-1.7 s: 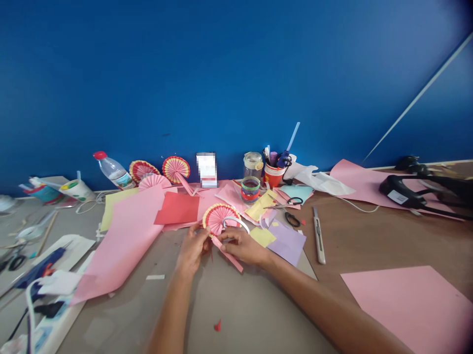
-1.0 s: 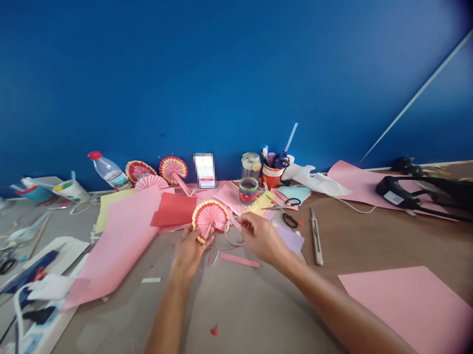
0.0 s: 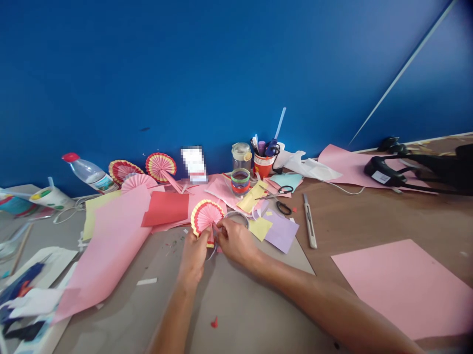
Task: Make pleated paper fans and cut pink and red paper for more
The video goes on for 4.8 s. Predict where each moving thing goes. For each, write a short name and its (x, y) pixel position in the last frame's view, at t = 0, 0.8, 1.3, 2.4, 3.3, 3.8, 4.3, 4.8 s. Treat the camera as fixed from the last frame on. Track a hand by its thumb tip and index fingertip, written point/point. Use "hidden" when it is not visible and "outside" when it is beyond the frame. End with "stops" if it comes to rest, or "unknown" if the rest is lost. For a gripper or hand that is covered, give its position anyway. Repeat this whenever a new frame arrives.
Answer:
right hand: (223, 234)/(218, 231) (219, 234)/(215, 234) (216, 235)/(213, 233) (210, 241)/(220, 243) (222, 233)/(217, 236) (226, 217)/(228, 216) (231, 216)/(231, 213) (225, 248)/(226, 251)

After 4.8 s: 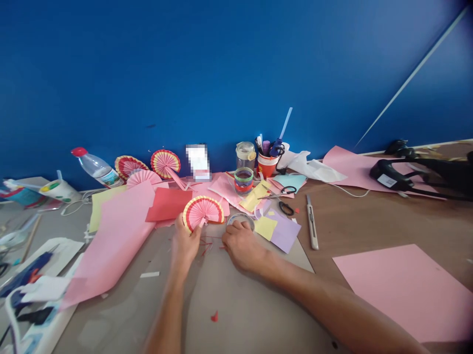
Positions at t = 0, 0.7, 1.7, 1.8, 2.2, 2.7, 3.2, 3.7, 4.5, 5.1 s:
narrow folded pink paper strip: (223, 247) (224, 228) (221, 240) stops
thin roll of tape: (240, 223) (238, 228) (227, 222) (231, 231) (238, 228) (225, 215) (227, 214) (233, 211) (228, 212) (225, 213)
left hand: (201, 223)/(188, 213) (226, 233)/(222, 231) (224, 229)/(220, 219) (230, 236)/(227, 219) (229, 236)/(225, 217) (216, 223)/(213, 215) (213, 223)/(213, 221) (218, 227)/(216, 231) (215, 230)/(214, 234) (214, 230)/(213, 233)
right hand: (226, 245)/(227, 248) (237, 228)/(239, 228) (234, 234)/(236, 237) (238, 219)/(231, 212) (241, 231)/(240, 232) (226, 227)/(223, 228) (225, 228)/(220, 229) (230, 221)/(228, 221) (238, 223)/(233, 227) (235, 224)/(233, 223)

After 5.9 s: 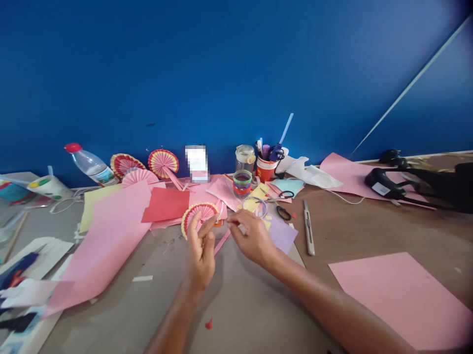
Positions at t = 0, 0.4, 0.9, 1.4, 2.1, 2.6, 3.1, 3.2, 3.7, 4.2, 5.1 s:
small piece of tape with white backing: (222, 222) (226, 219) (223, 225) (223, 221) (221, 231) (221, 231) (222, 234) (221, 233) (222, 231) (222, 231) (222, 235)
left hand: (210, 233)/(200, 212) (223, 240)/(214, 215) (215, 229)/(200, 208) (209, 227)/(205, 219) (218, 234)/(222, 233) (218, 233)/(222, 234) (221, 234)/(223, 237) (220, 233)/(223, 234) (220, 234)/(223, 236) (219, 233)/(221, 235) (218, 236)/(218, 240)
right hand: (233, 222)/(227, 224) (231, 222)/(231, 229) (231, 226)/(228, 231) (233, 223)/(232, 227) (225, 232)/(223, 240) (226, 231)/(224, 240) (229, 231)/(227, 238) (226, 230)/(224, 239) (226, 231)/(226, 239) (226, 233)/(225, 241) (229, 236)/(227, 242)

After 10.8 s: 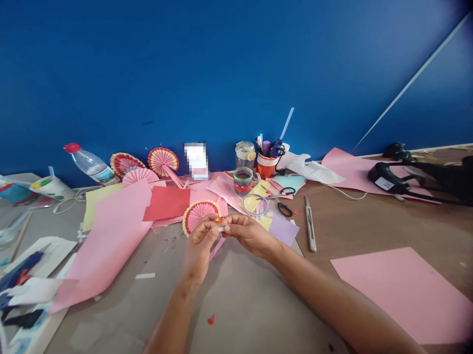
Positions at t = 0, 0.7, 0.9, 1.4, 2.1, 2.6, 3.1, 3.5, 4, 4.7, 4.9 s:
narrow folded pink paper strip: (217, 247) (217, 247) (217, 247) (225, 236) (206, 232) (214, 223) (220, 224) (213, 225) (213, 227) stops
small piece of tape with white backing: (221, 228) (227, 232) (238, 231) (243, 211) (246, 201) (226, 221) (227, 222) (223, 224) (222, 227) stops
left hand: (217, 227)/(221, 231) (223, 233)/(225, 235) (209, 226)/(211, 229) (221, 238)/(224, 235) (208, 221)/(208, 223) (213, 224)/(213, 225) (224, 229)/(224, 227) (218, 228)/(218, 229) (220, 230)/(220, 229) (218, 229)/(221, 223) (216, 228)/(221, 225)
right hand: (225, 228)/(224, 227) (229, 232)/(225, 236) (237, 231)/(236, 235) (251, 218)/(248, 219) (254, 210)/(249, 205) (228, 225)/(231, 223) (229, 225)/(228, 226) (226, 229)/(228, 228) (222, 230)/(227, 230) stops

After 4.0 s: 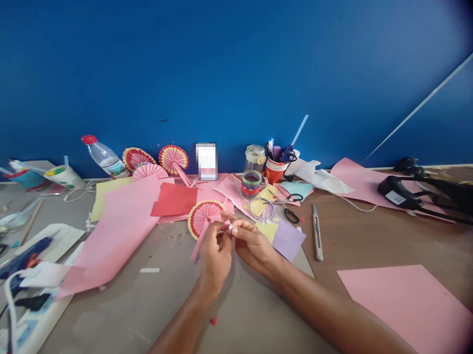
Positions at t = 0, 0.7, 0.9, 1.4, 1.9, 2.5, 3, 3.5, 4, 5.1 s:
small piece of tape with white backing: (231, 227) (231, 230) (231, 231) (231, 233) (242, 218) (225, 235) (226, 232) stops
left hand: (228, 230)/(228, 229) (227, 229)/(230, 224) (225, 228)/(229, 226) (224, 226)/(229, 229) (213, 221)/(216, 223) (220, 225)/(224, 226) (222, 227)/(226, 229) (226, 228)/(228, 229) (221, 227)/(224, 231) (224, 224)/(225, 228)
right hand: (232, 230)/(236, 230) (234, 232)/(236, 230) (233, 234)/(236, 232) (234, 233)/(237, 233) (243, 222)/(245, 224) (228, 235)/(230, 237) (229, 230)/(231, 234) (231, 230)/(233, 232) (230, 231)/(230, 232) (233, 226)/(234, 210)

